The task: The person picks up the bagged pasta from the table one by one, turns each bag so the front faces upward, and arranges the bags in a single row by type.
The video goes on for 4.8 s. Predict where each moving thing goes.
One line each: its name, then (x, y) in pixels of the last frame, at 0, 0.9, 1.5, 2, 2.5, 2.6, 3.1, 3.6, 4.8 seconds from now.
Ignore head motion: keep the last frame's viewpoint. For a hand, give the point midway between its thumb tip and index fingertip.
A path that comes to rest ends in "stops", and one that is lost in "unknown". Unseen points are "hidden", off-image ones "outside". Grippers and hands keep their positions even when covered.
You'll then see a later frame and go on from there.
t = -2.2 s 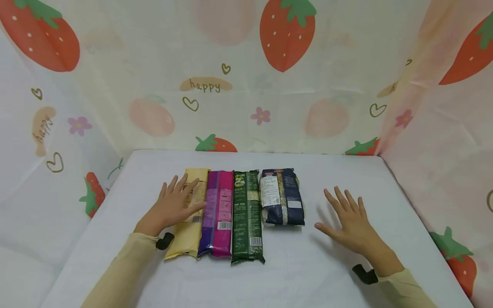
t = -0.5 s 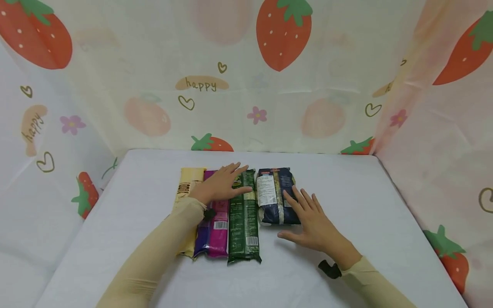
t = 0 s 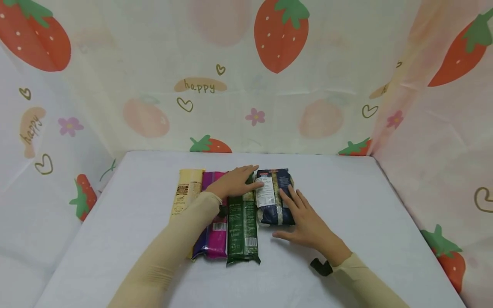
navy and clear Agnesi pasta bag: (276, 197) (275, 198) (276, 197) (277, 196) (276, 192) (276, 191) (275, 190) (276, 191) (280, 187)
left hand: (258, 174) (261, 177) (261, 176) (255, 165) (254, 170) (255, 170) (254, 172) (255, 170) (254, 167)
right hand: (272, 208) (274, 204) (278, 204) (279, 202) (276, 201) (276, 200) (276, 199) (277, 198) (283, 193)

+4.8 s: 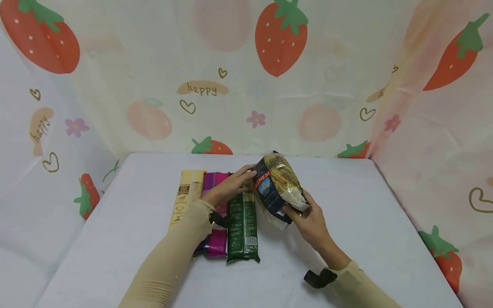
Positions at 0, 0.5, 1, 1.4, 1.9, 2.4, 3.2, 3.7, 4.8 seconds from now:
navy and clear Agnesi pasta bag: (280, 187) (278, 189) (281, 190) (287, 190) (297, 184) (307, 180) (314, 176) (319, 177) (318, 179)
left hand: (254, 167) (254, 169) (258, 170) (262, 168) (273, 167) (285, 168) (293, 171) (299, 174) (280, 179)
right hand: (282, 193) (284, 194) (288, 195) (295, 196) (304, 190) (314, 186) (320, 182) (323, 182) (326, 185)

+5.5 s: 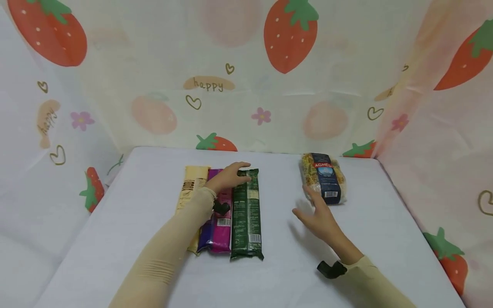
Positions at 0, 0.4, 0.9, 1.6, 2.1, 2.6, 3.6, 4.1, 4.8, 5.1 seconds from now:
green Olivoilà spaghetti bag: (246, 212) (246, 212) (246, 212) (246, 213) (250, 211) (254, 207) (254, 200) (247, 196) stops
left hand: (248, 171) (241, 174) (242, 178) (242, 179) (243, 174) (239, 162) (236, 162) (228, 161) (234, 160) (237, 157)
right hand: (292, 195) (263, 207) (243, 225) (237, 230) (245, 225) (251, 215) (256, 202) (256, 206) (253, 215) (251, 209)

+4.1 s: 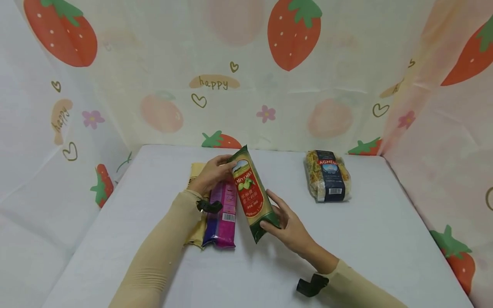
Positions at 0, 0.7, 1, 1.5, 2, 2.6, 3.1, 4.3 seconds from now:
left hand: (233, 159) (238, 157) (241, 154) (245, 155) (246, 155) (246, 156) (245, 157) (224, 171)
right hand: (260, 203) (257, 211) (255, 206) (255, 200) (255, 197) (254, 198) (255, 199) (226, 214)

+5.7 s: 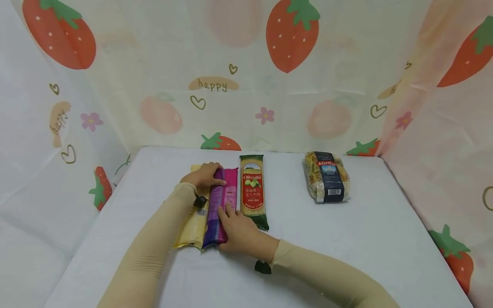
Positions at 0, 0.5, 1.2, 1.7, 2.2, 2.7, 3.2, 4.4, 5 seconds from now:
purple and pink spaghetti bag: (222, 207) (222, 206) (228, 200) (231, 192) (239, 191) (242, 189) (241, 193) (233, 197) (229, 193)
left hand: (223, 174) (223, 174) (222, 158) (223, 159) (224, 159) (224, 160) (224, 162) (216, 160) (219, 157)
right hand: (217, 222) (220, 222) (227, 216) (232, 207) (240, 196) (245, 193) (244, 199) (241, 210) (234, 206)

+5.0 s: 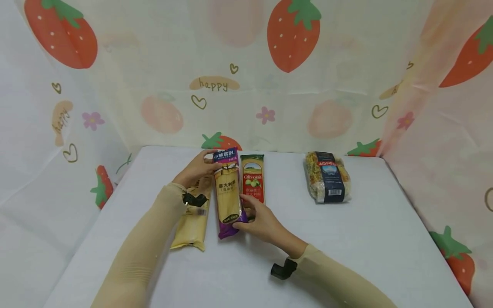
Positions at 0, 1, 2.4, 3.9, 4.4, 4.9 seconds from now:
left hand: (220, 157) (222, 158) (221, 160) (203, 168) stops
right hand: (234, 206) (226, 201) (226, 202) (201, 218) (197, 221) (195, 221)

